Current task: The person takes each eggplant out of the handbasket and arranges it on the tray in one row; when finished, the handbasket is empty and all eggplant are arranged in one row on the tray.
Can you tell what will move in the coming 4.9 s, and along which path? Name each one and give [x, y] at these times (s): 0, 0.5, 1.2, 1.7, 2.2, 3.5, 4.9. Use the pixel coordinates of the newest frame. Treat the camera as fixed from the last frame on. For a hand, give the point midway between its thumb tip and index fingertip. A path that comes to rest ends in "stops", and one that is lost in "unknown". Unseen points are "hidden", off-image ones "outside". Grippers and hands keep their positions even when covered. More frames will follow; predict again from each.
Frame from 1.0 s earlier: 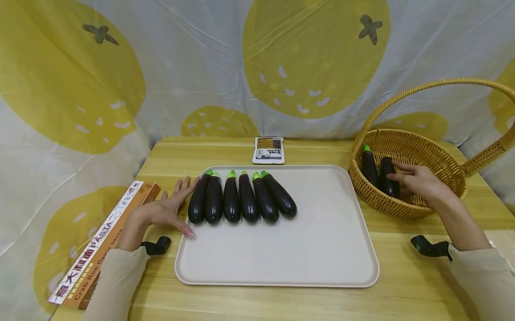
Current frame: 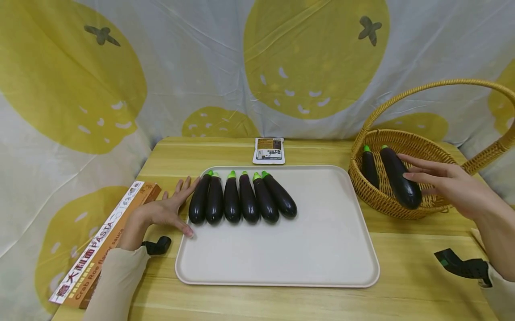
dark purple eggplant: [401, 177] [369, 190] [307, 185] [296, 190] stops
right hand: [398, 165] [364, 178] [299, 175] [287, 179] [290, 184] [286, 182] [367, 160]

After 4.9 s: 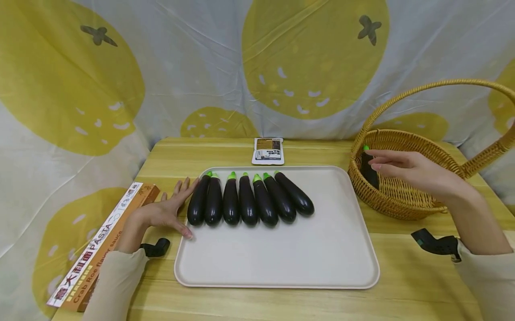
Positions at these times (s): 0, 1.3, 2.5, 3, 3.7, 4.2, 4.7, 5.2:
dark purple eggplant: [369, 169] [369, 168] [389, 169] [396, 182] [340, 179] [315, 181] [308, 188] [311, 195]
right hand: [367, 160] [366, 164] [387, 161] [393, 170] [335, 170] [307, 175] [300, 183] [303, 190]

